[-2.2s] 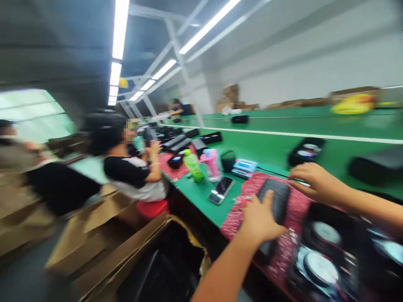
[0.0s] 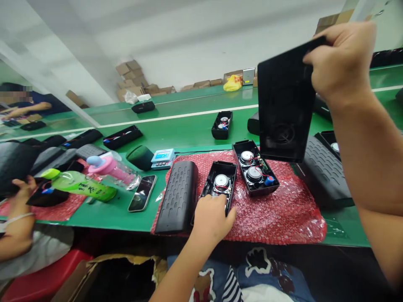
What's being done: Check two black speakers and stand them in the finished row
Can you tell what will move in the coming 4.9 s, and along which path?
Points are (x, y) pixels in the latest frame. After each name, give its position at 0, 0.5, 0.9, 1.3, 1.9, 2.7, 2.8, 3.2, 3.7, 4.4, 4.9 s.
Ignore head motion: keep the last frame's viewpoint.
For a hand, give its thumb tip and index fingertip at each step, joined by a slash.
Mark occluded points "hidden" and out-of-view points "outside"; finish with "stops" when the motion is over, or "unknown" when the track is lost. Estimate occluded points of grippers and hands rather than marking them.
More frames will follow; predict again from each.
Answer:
black speaker body with drivers: (217, 191) (214, 192) (215, 190) (223, 220) (205, 212) (215, 210) (216, 209) (216, 207) (213, 206) (210, 203) (215, 192)
black speaker cover: (286, 153) (288, 128) (290, 94) (247, 152) (218, 198) (214, 200) (215, 199) (216, 197) (214, 198) (212, 196) (216, 187)
left hand: (235, 208)/(225, 209) (232, 189)/(225, 197) (233, 189)/(225, 197) (222, 169)/(227, 165) (230, 244)/(188, 243) (226, 238)/(194, 230) (226, 237)/(195, 230) (227, 234)/(191, 231) (226, 233)/(195, 229) (225, 233)/(195, 226) (230, 193)/(228, 172)

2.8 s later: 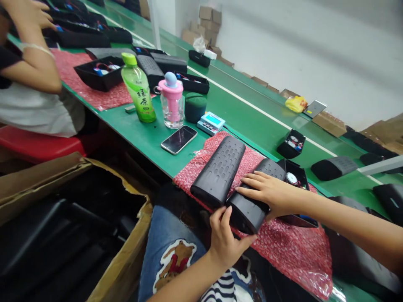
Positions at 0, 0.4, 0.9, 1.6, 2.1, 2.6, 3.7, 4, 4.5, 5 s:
black speaker: (220, 170) (220, 170) (220, 170) (220, 170) (220, 170) (220, 170) (220, 170) (222, 168) (209, 161) (225, 199)
black speaker body with drivers: (252, 204) (252, 201) (254, 200) (257, 197) (260, 189) (256, 181) (253, 190) (250, 191) (243, 181) (266, 211)
black speaker cover: (257, 195) (256, 194) (256, 193) (257, 192) (258, 185) (254, 179) (254, 187) (252, 189) (241, 179) (256, 208)
open black speaker body with blue battery: (292, 144) (292, 144) (292, 144) (292, 144) (292, 144) (313, 149) (319, 192) (320, 198) stops
left hand: (254, 235)/(229, 208) (253, 233)/(229, 207) (250, 231)/(236, 210) (251, 231)/(240, 207) (275, 200)/(287, 182) (260, 193)/(269, 175) (274, 195)/(268, 169) (240, 174)/(237, 147) (225, 166)/(216, 134) (242, 192)/(217, 165)
right hand: (263, 222)/(235, 190) (260, 215)/(235, 190) (256, 225)/(235, 188) (261, 165)/(250, 153) (286, 142)/(290, 139) (310, 161)/(313, 157) (321, 218)/(319, 217) (267, 198)/(261, 202) (243, 173)/(248, 178) (253, 203)/(266, 193)

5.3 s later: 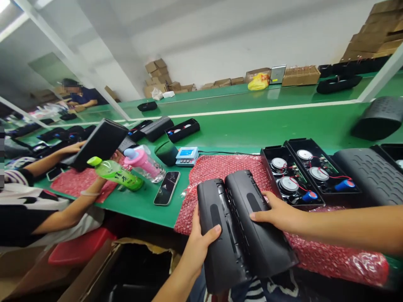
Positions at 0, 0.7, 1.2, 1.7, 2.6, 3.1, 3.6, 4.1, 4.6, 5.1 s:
black speaker body with drivers: (258, 223) (254, 216) (252, 214) (252, 213) (252, 212) (254, 215) (254, 216) (253, 212) stops
black speaker cover: (247, 226) (243, 219) (241, 219) (241, 217) (241, 216) (243, 220) (243, 221) (242, 217) stops
right hand: (250, 217)/(254, 200) (253, 210)/(253, 198) (256, 214)/(256, 201) (254, 210)/(256, 197) (252, 207)/(254, 195) (253, 211)/(257, 200) (253, 211)/(257, 199) (248, 215)/(254, 194) stops

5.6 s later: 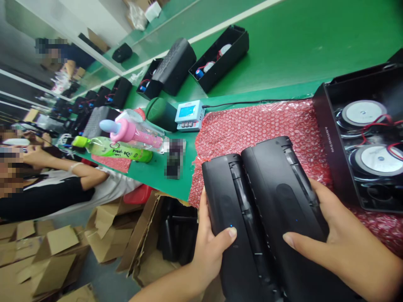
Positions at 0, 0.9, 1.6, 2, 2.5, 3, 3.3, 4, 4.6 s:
black speaker: (234, 228) (235, 229) (235, 229) (236, 228) (235, 227) (236, 229) (237, 231) (237, 230) (235, 216)
black speaker body with drivers: (287, 220) (298, 227) (298, 229) (297, 226) (297, 226) (298, 228) (297, 227) (298, 228) (296, 225)
black speaker cover: (268, 224) (277, 228) (275, 231) (275, 227) (274, 227) (276, 230) (275, 231) (275, 231) (275, 224)
left hand: (232, 224)/(205, 187) (232, 224)/(207, 188) (227, 203)/(214, 175) (227, 201)/(214, 175) (227, 199)/(215, 174) (227, 199)/(215, 174) (227, 200)/(216, 175) stops
right hand: (282, 222)/(291, 178) (292, 209)/(289, 179) (281, 194)/(273, 165) (276, 188)/(274, 161) (281, 191)/(276, 158) (279, 191)/(276, 160) (278, 191)/(274, 161) (280, 192)/(274, 160) (286, 193)/(275, 161)

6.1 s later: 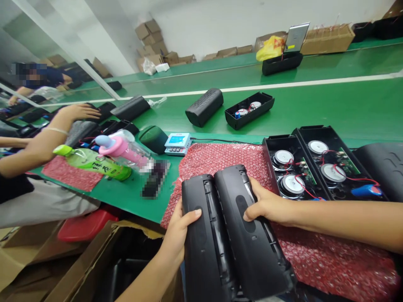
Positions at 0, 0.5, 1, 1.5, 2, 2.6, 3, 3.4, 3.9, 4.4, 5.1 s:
black speaker: (207, 237) (206, 239) (207, 240) (206, 240) (206, 240) (206, 239) (202, 226) (202, 225) (204, 233) stops
black speaker body with drivers: (249, 231) (250, 230) (250, 229) (249, 228) (250, 229) (248, 227) (243, 218) stops
black speaker cover: (234, 235) (235, 235) (236, 235) (235, 235) (236, 235) (234, 232) (230, 222) (231, 222) (232, 227) stops
left hand: (203, 210)/(195, 194) (202, 210)/(195, 195) (202, 211)/(193, 195) (202, 222)/(189, 191) (203, 224)/(186, 191) (204, 235)/(189, 202) (205, 225)/(190, 201) (204, 224)/(190, 202) (204, 231)/(189, 202) stops
right hand: (246, 217)/(239, 181) (246, 223)/(239, 183) (248, 225)/(239, 183) (247, 225)/(239, 183) (246, 224)/(239, 181) (245, 225)/(246, 183) (241, 220)/(247, 184) (241, 221)/(247, 184) (240, 221)/(245, 184) stops

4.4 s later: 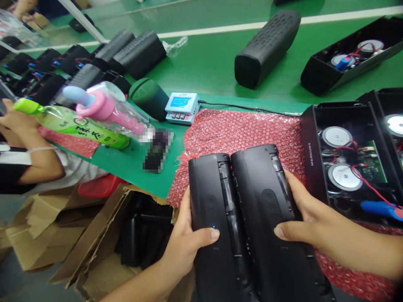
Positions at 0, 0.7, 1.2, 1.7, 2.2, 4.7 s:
right hand: (274, 228)/(271, 169) (272, 228)/(270, 171) (273, 229)/(268, 169) (276, 228)/(272, 168) (274, 253)/(279, 168) unknown

